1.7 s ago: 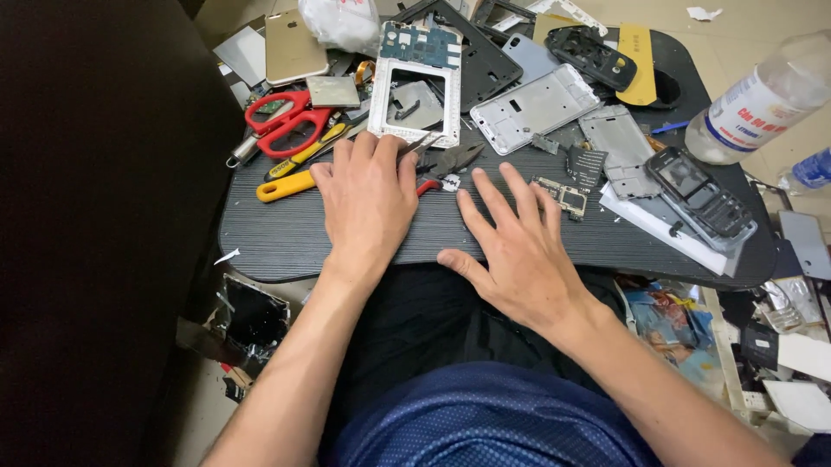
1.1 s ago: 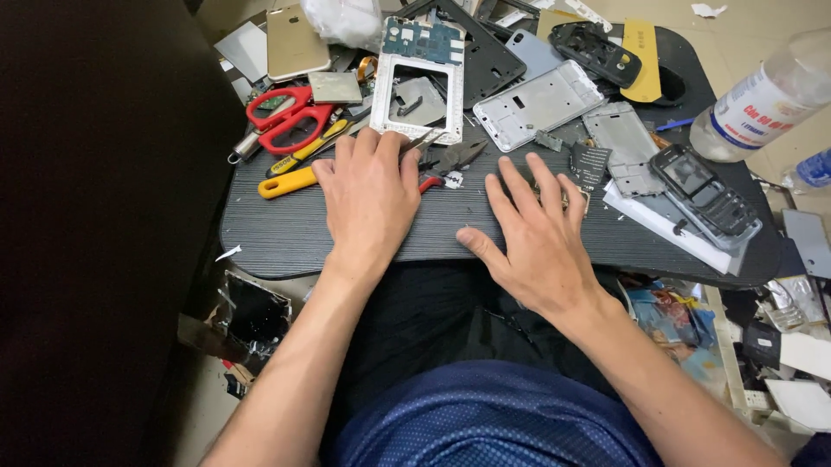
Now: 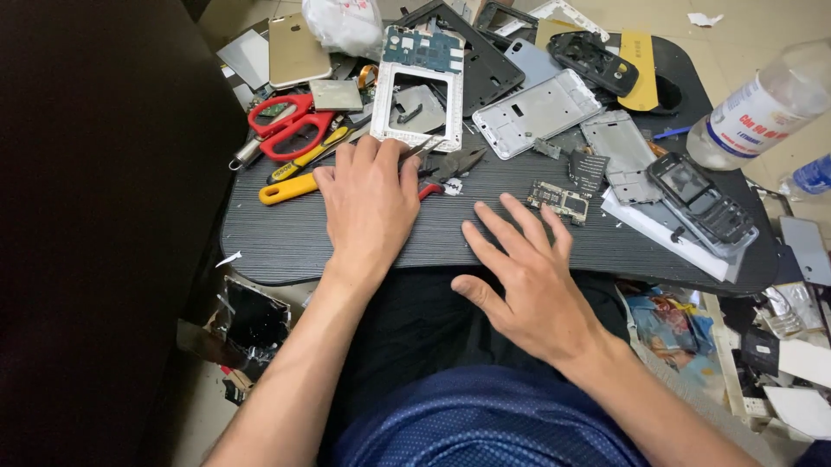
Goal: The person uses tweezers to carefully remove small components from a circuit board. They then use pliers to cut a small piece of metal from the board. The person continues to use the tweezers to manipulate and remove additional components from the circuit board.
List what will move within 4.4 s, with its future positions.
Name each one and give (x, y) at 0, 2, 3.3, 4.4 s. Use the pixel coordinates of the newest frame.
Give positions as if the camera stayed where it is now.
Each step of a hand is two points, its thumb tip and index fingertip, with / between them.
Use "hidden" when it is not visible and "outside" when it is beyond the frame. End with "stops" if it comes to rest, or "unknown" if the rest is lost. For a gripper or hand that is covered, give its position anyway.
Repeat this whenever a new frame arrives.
right hand: (452, 285)/(466, 229) (236, 212)/(222, 204) (186, 287)/(211, 284) (483, 259)/(533, 216)

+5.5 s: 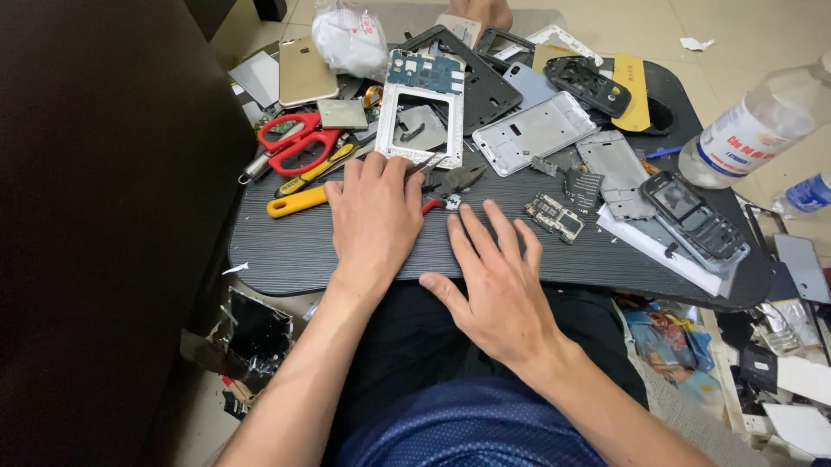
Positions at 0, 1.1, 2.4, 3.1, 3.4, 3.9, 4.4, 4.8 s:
left hand: (416, 178)/(403, 168) (416, 178)/(403, 168) (418, 178)/(406, 169) (419, 177)/(407, 168) (422, 178)/(409, 173) (419, 177)/(408, 171) (393, 177)/(397, 169) (427, 192)/(424, 172)
right hand: (423, 277)/(450, 221) (422, 267)/(454, 217) (474, 254)/(488, 205) (484, 237)/(487, 220) (418, 246)/(415, 242) (222, 284)/(263, 289) (366, 194)/(362, 183) (539, 235)/(565, 209)

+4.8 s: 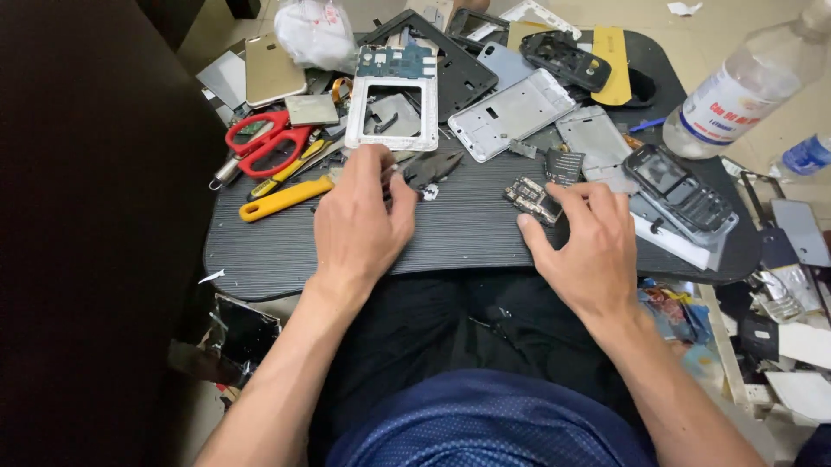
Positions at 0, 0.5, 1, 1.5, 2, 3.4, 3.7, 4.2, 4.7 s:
small phone circuit board: (534, 201) (517, 200) (508, 197) (506, 198) (504, 199) (489, 206) (491, 203) (489, 201) (500, 202)
curved metal tweezers: (397, 166) (471, 197) (471, 198) (472, 199) (471, 199) (456, 198) (460, 199) (456, 192) (453, 196)
left hand: (399, 180)/(393, 160) (469, 200)/(457, 203) (469, 205)/(457, 206) (470, 206)/(456, 210) (469, 204)/(456, 209) (455, 202)/(444, 207) (462, 202)/(452, 208) (455, 195)/(442, 203) (451, 200)/(442, 204)
right hand: (522, 216)/(547, 187) (503, 220)/(524, 189) (505, 215)/(517, 187) (500, 215)/(516, 187) (498, 214)/(514, 186) (498, 216)/(499, 192) (496, 214)/(501, 190) (497, 214)/(501, 191) (513, 206)/(498, 176)

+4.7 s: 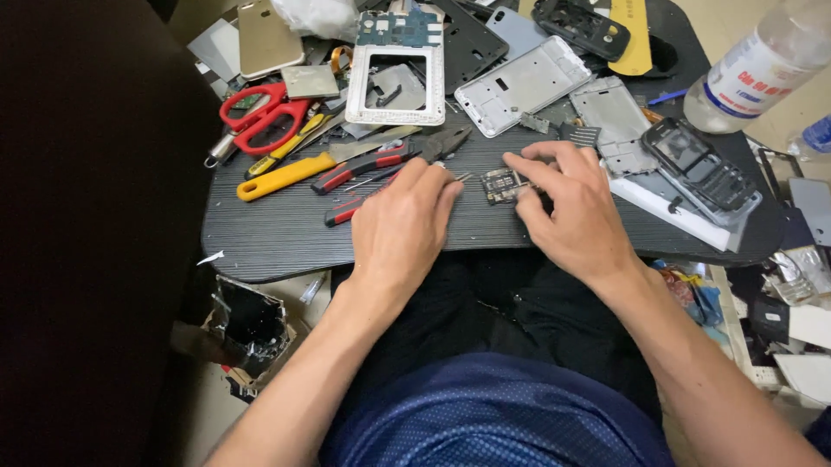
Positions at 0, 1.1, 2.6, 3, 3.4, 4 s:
right hand: (520, 190)/(505, 158) (496, 202)/(497, 166) stops

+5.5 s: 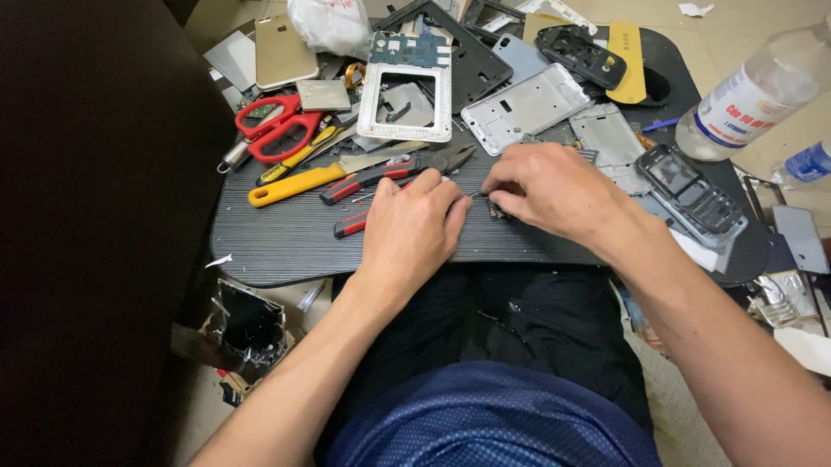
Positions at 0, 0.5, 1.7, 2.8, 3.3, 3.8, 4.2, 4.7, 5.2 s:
small phone circuit board: (500, 208) (490, 199) (512, 196) (512, 197) (513, 197) (510, 197) (510, 199) (512, 197) (526, 196)
curved metal tweezers: (470, 196) (466, 193) (467, 187) (470, 190) (471, 189) (471, 188) (471, 190) (465, 191) (466, 152)
left hand: (463, 201)/(457, 203) (462, 199)/(453, 198) (472, 200)/(461, 189) (474, 197)/(466, 192) (473, 198)/(466, 193) (472, 195)/(467, 190) (473, 196)/(468, 193) (471, 196)/(462, 190) (477, 159)/(473, 154)
right hand: (501, 191)/(495, 193) (490, 186)/(506, 190) (502, 208)/(513, 177) (503, 207)/(513, 178) (503, 207)/(513, 177) (501, 208)/(513, 181) (501, 208)/(513, 181) (503, 207)/(515, 179) (515, 197)/(515, 189)

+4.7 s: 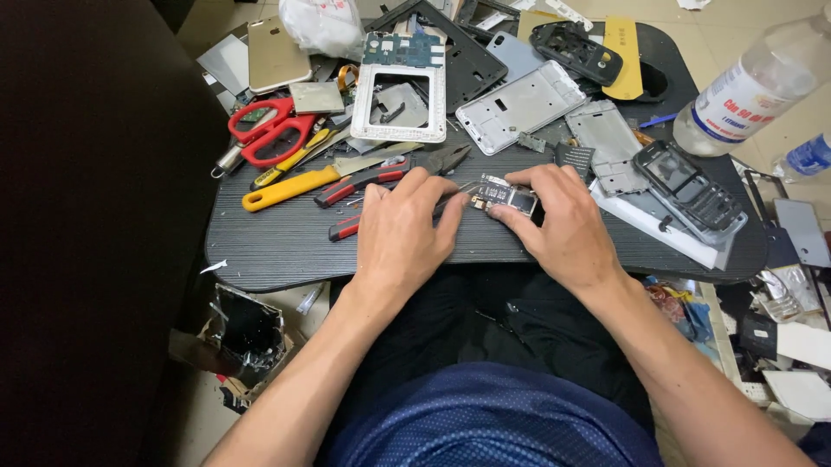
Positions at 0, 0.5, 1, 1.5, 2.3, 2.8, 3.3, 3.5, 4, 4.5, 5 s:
small phone circuit board: (505, 197) (520, 196) (513, 202) (503, 209) (505, 221) (504, 215) (503, 217) (502, 207) (503, 202) (495, 208) (497, 206)
curved metal tweezers: (457, 192) (457, 153) (481, 172) (488, 180) (506, 183) (495, 180) (490, 183) (479, 175) (454, 177) (458, 184) (459, 194)
left hand: (463, 198)/(454, 192) (468, 160)/(464, 155) (483, 187)/(483, 176) (484, 197)/(481, 181) (488, 191)/(479, 176) (487, 193)/(480, 179) (484, 198)/(479, 189) (477, 196)/(473, 191) (458, 193)/(450, 209) (457, 196)/(456, 189) (454, 205)/(453, 187)
right hand: (496, 207)/(508, 179) (508, 198)/(508, 189) (512, 193)/(502, 201) (515, 189)/(506, 209) (515, 189)/(515, 224) (515, 189)/(512, 219) (515, 188)/(515, 220) (516, 185)/(514, 217) (524, 183)/(515, 215) (513, 192)/(507, 212) (487, 226)/(494, 184)

